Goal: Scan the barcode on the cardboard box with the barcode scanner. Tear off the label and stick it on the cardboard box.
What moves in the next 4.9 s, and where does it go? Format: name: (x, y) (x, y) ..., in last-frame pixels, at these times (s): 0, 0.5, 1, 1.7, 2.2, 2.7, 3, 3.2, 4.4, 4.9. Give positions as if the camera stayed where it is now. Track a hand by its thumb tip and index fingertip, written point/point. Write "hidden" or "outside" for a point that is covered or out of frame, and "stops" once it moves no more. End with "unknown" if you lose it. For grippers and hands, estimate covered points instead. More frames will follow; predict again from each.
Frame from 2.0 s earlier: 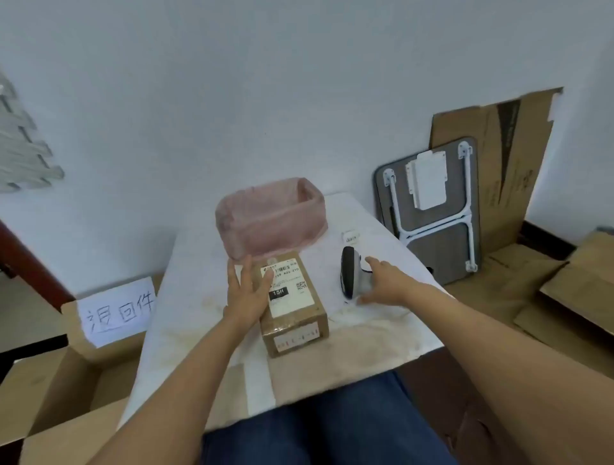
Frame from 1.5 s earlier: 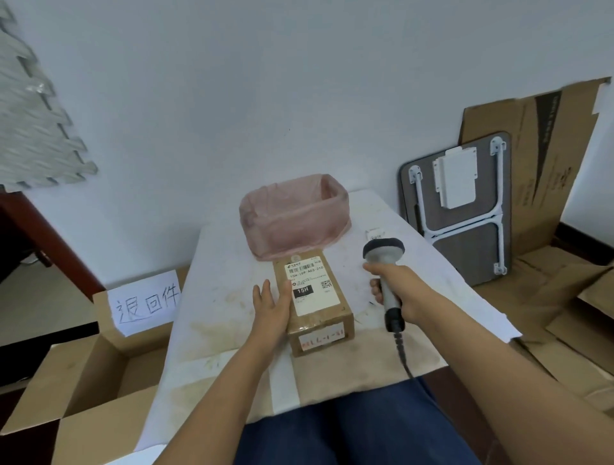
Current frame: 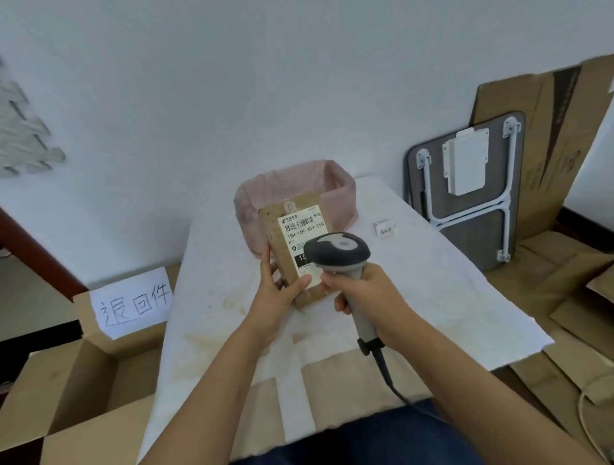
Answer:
small cardboard parcel with shipping label: (298, 247) (298, 246) (299, 247) (298, 246) (298, 246) (299, 246) (299, 246) (304, 247) (313, 282) (325, 309)
gray and black barcode scanner: (347, 276) (348, 282) (349, 284) (350, 285) (347, 286) (346, 283) (349, 283) (373, 260) (396, 286) (404, 289)
left hand: (310, 278)/(271, 240) (309, 279)/(272, 240) (310, 279)/(272, 240) (309, 278)/(274, 239) (309, 277)/(273, 239) (309, 278)/(274, 240) (310, 278)/(272, 241) (310, 278)/(273, 238) (315, 293)/(291, 275) (301, 284)/(279, 270)
right hand: (320, 277)/(324, 286) (324, 284)/(331, 289) (330, 287)/(333, 293) (331, 292)/(329, 295) (330, 293)/(334, 296) (330, 291)/(335, 295) (331, 290)/(336, 292) (355, 266)/(364, 262) (376, 312)/(402, 273) (411, 243)/(406, 247)

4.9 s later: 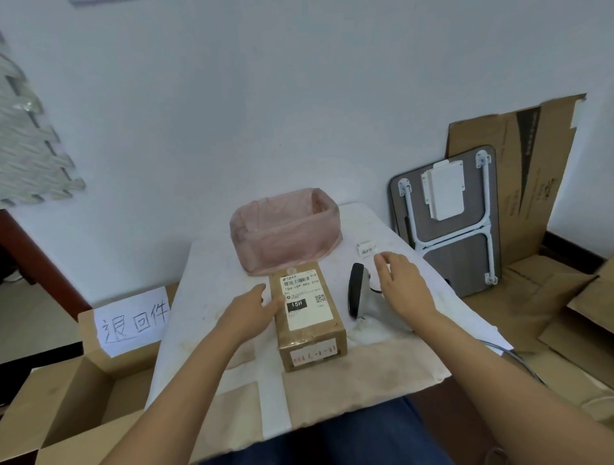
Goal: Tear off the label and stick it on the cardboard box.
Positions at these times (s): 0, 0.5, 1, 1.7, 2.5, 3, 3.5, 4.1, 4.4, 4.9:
small white handwritten sticker: (366, 249) (366, 249) (370, 247) (317, 235) (265, 275) (291, 285) (297, 287) stops
left hand: (283, 293)/(265, 283) (308, 246)/(313, 247) (320, 243)/(325, 245) (312, 234)/(313, 232) (256, 273)/(264, 275) (285, 286)/(288, 284) (298, 287)/(303, 281) (291, 285)/(298, 284) (291, 284)/(299, 282) (295, 283)/(303, 282)
right hand: (378, 256)/(378, 262) (376, 238)/(373, 239) (369, 251)/(367, 248) (318, 236)/(317, 227) (275, 281)/(274, 270) (296, 287)/(294, 284) (309, 287)/(299, 279) (300, 286)/(299, 283) (298, 288)/(300, 284) (306, 285)/(302, 284)

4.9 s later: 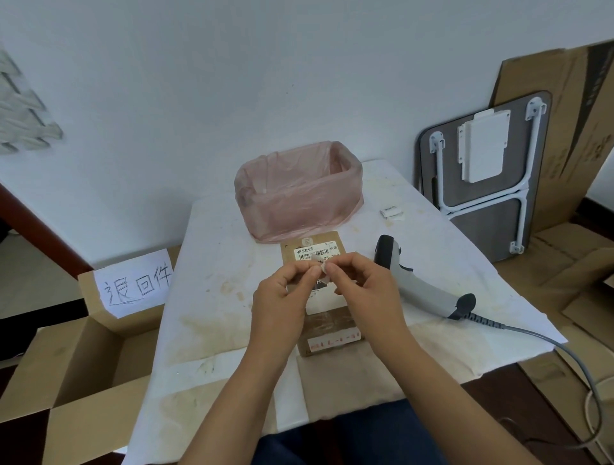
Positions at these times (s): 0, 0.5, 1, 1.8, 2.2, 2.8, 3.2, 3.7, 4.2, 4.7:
small white handwritten sticker: (321, 265) (320, 264) (323, 273) (321, 266) (324, 269) (324, 270) (326, 270) (330, 271) (335, 272) (330, 267)
left hand: (315, 263)/(326, 261) (318, 270)/(326, 265) (321, 269)/(334, 269) (322, 265)/(331, 266) (324, 263)/(331, 266) (323, 267)/(323, 272) (327, 263)/(327, 271) (327, 271)/(331, 272) (333, 273)/(337, 273) (332, 263)/(333, 265)
right hand: (328, 265)/(323, 264) (327, 268)/(324, 269) (326, 272)/(324, 275) (330, 267)/(325, 270) (327, 268)/(324, 271) (329, 269)/(326, 274) (330, 268)/(326, 269) (332, 271)/(330, 273) (337, 273)/(335, 275) (334, 268)/(330, 268)

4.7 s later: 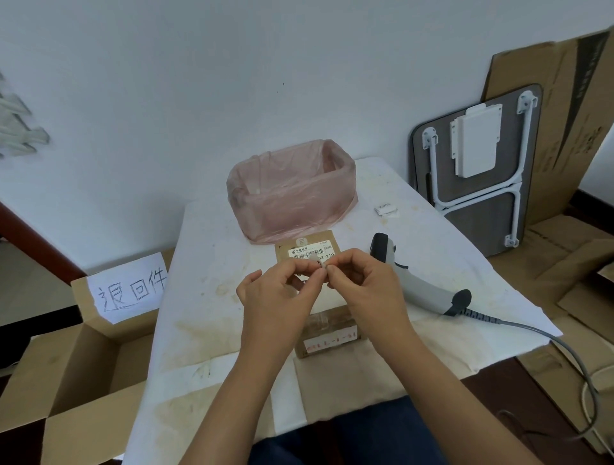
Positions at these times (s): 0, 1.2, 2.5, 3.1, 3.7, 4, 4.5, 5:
small white handwritten sticker: (324, 268) (319, 264) (254, 233) (252, 213) (296, 238) (316, 257) (323, 271) (315, 269)
left hand: (326, 263)/(327, 266) (317, 267)/(324, 265) (248, 234)/(254, 239) (246, 211)/(252, 217) (293, 245)/(291, 252) (306, 248)/(308, 249) (323, 263)/(316, 265) (304, 257)/(308, 266)
right hand: (329, 269)/(324, 269) (325, 261)/(319, 262) (304, 174)/(302, 174) (299, 161)/(293, 166) (301, 235)/(300, 227) (327, 249)/(334, 246) (330, 259)/(339, 256) (324, 263)/(321, 241)

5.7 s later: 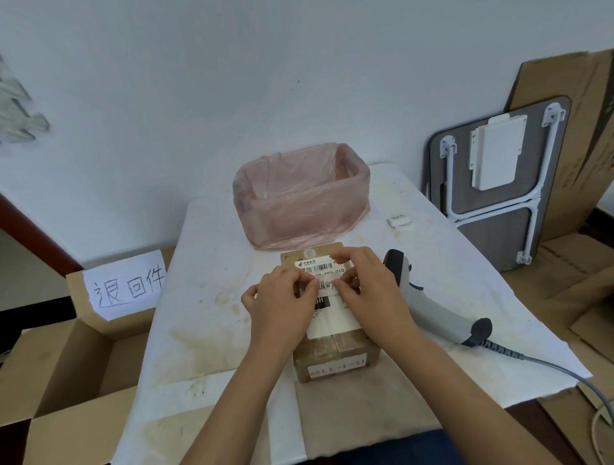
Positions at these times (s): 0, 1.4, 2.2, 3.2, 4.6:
left hand: (314, 273)/(317, 281) (315, 273)/(316, 279) (312, 281)/(317, 273) (293, 300)/(317, 293) (298, 292)/(300, 262)
right hand: (337, 278)/(330, 257) (339, 291)/(337, 282) (341, 297)/(327, 282) (352, 294)/(322, 274) (355, 285)/(345, 267)

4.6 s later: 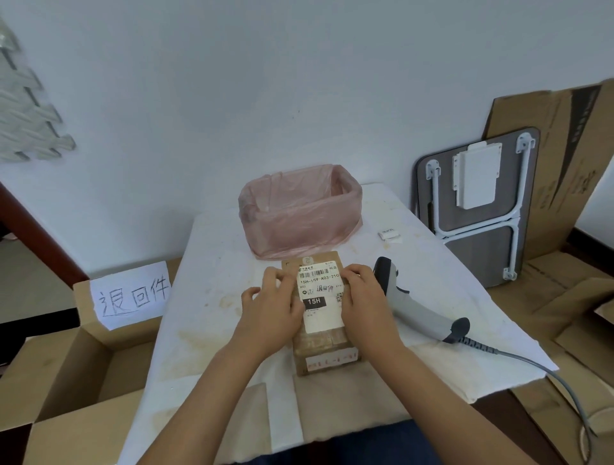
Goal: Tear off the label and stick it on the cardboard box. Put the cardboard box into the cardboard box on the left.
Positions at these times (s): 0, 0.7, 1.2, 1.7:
small cardboard parcel with shipping label: (321, 312) (298, 308) (247, 307) (60, 344)
small white handwritten sticker: (324, 288) (304, 290) (254, 287) (60, 328)
left hand: (297, 292)/(299, 267) (288, 315)/(243, 256) (234, 313)/(183, 259) (43, 353)/(16, 347)
right hand: (348, 287)/(339, 272) (319, 280)/(325, 269) (289, 269)/(270, 270) (148, 275)/(148, 278)

